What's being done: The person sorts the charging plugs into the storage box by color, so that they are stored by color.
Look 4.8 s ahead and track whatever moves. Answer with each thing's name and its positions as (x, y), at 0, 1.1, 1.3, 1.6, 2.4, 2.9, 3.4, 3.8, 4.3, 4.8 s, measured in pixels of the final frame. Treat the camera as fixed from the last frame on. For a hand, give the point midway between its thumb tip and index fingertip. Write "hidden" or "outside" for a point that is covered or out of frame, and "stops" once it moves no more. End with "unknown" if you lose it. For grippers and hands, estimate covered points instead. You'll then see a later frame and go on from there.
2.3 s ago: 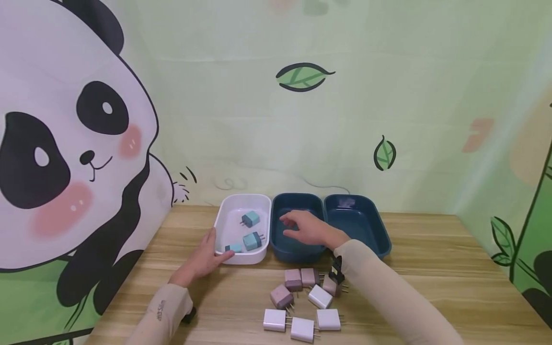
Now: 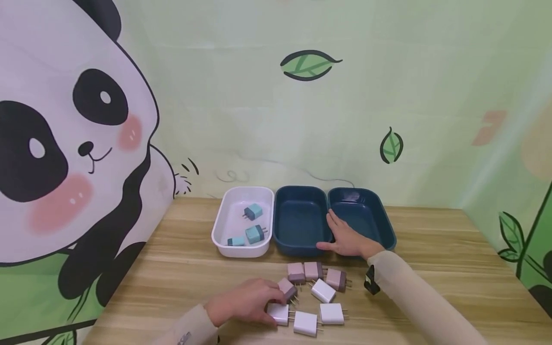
white charging plug: (279, 313) (276, 295) (275, 281) (276, 263) (276, 230) (284, 226) (288, 224) (288, 223) (285, 220) (286, 218)
left hand: (278, 303) (278, 287) (277, 273) (278, 257) (278, 226) (284, 222) (288, 220) (287, 218) (285, 215) (285, 213)

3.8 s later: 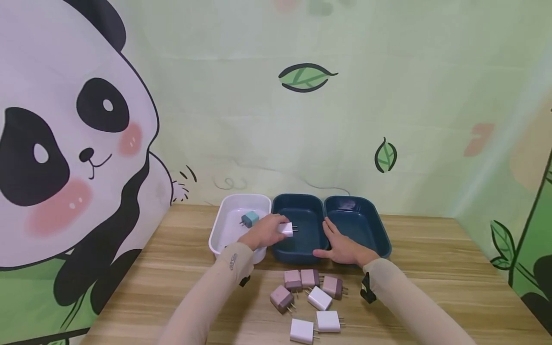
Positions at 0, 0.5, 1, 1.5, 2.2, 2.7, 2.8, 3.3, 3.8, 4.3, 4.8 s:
left hand: (284, 225) (282, 222) (282, 220) (280, 217) (281, 229) (288, 257) (290, 263) (297, 297) (299, 315) (300, 320) (300, 320)

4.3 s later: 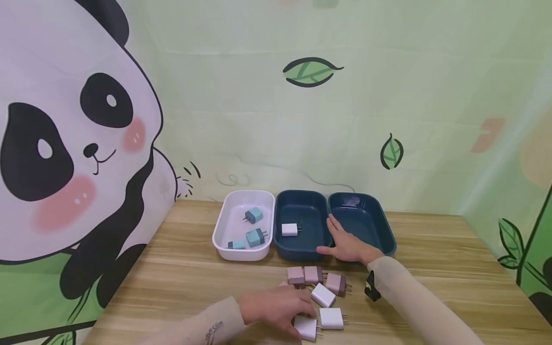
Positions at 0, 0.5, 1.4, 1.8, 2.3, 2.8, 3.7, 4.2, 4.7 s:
white charging plug: (305, 328) (305, 328) (304, 320) (300, 305) (293, 283) (289, 262) (287, 234) stops
left hand: (303, 316) (303, 317) (300, 309) (298, 294) (293, 274) (289, 256) (287, 230) stops

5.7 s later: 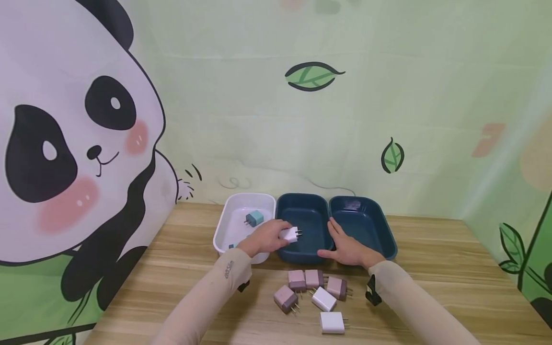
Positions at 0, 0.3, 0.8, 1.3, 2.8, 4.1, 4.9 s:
white charging plug: (289, 235) (288, 235) (288, 236) (294, 246) stops
left hand: (287, 230) (286, 231) (286, 231) (288, 237) (323, 308) (323, 316) (318, 312)

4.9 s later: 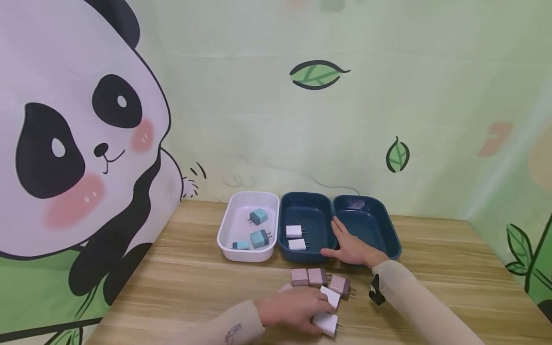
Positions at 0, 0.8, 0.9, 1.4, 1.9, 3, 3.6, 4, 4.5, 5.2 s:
white charging plug: (325, 323) (304, 282) (302, 279) (300, 261) (300, 244) (304, 233) (307, 233) (309, 231) (311, 227) (312, 228)
left hand: (321, 311) (302, 274) (301, 271) (297, 255) (298, 239) (301, 229) (304, 229) (306, 227) stops

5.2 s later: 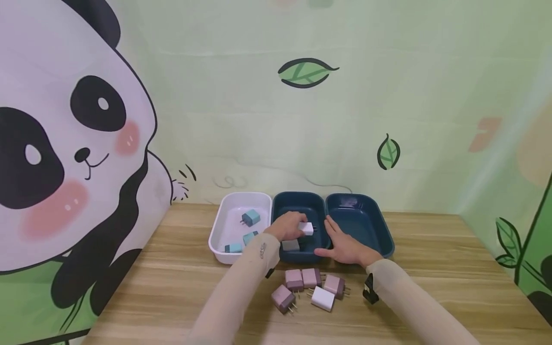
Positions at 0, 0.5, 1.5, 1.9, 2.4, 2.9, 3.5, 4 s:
white charging plug: (323, 299) (323, 299) (323, 299) (323, 299) (324, 299) (324, 300) (322, 305) (320, 311)
left hand: (302, 224) (299, 219) (307, 254) (312, 277) (316, 290) (317, 291) (317, 298) (315, 301)

